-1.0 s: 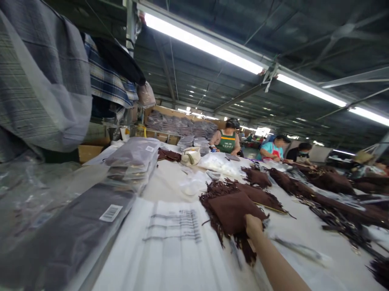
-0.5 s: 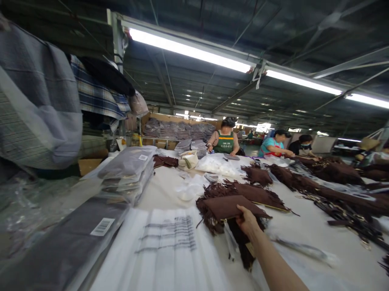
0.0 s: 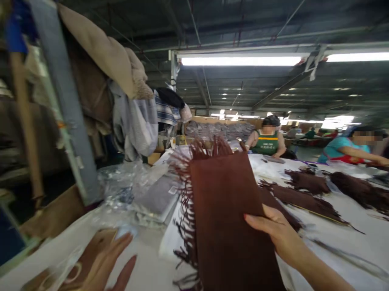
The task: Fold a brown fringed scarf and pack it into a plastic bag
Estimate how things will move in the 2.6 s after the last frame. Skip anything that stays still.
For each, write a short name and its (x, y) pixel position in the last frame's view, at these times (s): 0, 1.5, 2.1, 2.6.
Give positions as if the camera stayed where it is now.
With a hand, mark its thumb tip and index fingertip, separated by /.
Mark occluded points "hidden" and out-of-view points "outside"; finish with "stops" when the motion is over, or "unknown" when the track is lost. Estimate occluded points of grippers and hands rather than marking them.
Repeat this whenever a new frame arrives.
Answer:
brown fringed scarf: (228, 217) outside outside outside
left hand: (133, 253)/(130, 229) outside outside outside
right hand: (247, 219)/(235, 207) outside outside unknown

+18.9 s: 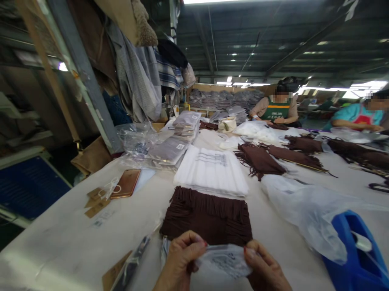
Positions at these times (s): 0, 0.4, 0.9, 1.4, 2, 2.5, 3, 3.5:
small clear printed plastic pouch: (222, 260) (212, 234) (212, 212) (218, 214) (208, 208) (207, 208) (199, 200) (204, 205)
plastic-wrapped brown strap: (132, 264) (132, 264) (132, 264) (132, 264) (130, 255) (125, 234) (168, 223) (196, 216)
left hand: (207, 242)/(201, 244) (193, 207)/(189, 218) (195, 197)/(195, 197) (220, 223)/(218, 204) (139, 257)/(137, 243) (106, 244)/(116, 241) (219, 201)/(218, 200) (189, 217)/(196, 209)

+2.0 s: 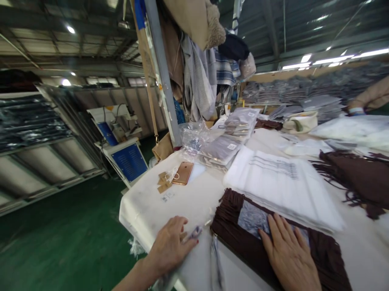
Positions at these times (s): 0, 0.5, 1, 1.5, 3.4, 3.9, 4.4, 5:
small clear printed plastic pouch: (264, 225) (263, 223) (252, 211) (262, 220) (272, 224) stops
plastic-wrapped brown strap: (188, 237) (187, 218) (221, 223) (251, 228) (255, 225) stops
left hand: (193, 241)/(191, 228) (173, 219)/(179, 220) (288, 224)/(286, 222) (241, 226)/(250, 220) unknown
right hand: (267, 237)/(263, 226) (266, 235)/(262, 225) (274, 236)/(295, 216) (266, 237)/(266, 214) unknown

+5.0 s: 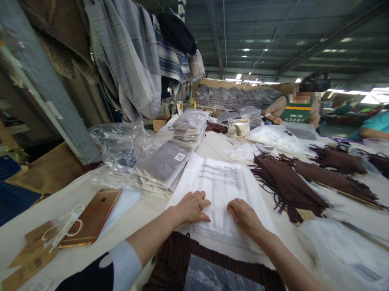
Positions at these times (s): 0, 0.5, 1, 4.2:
brown fringed scarf: (213, 269) (213, 269) (213, 269) outside
small clear printed plastic pouch: (222, 278) (222, 278) (222, 278) outside
large translucent plastic bag: (219, 198) (221, 199) (222, 202) outside
left hand: (210, 222)/(207, 208) (196, 198)/(199, 200) (171, 207)/(174, 206) unknown
right hand: (230, 206)/(228, 211) (258, 218)/(247, 206) (276, 245)/(278, 240) outside

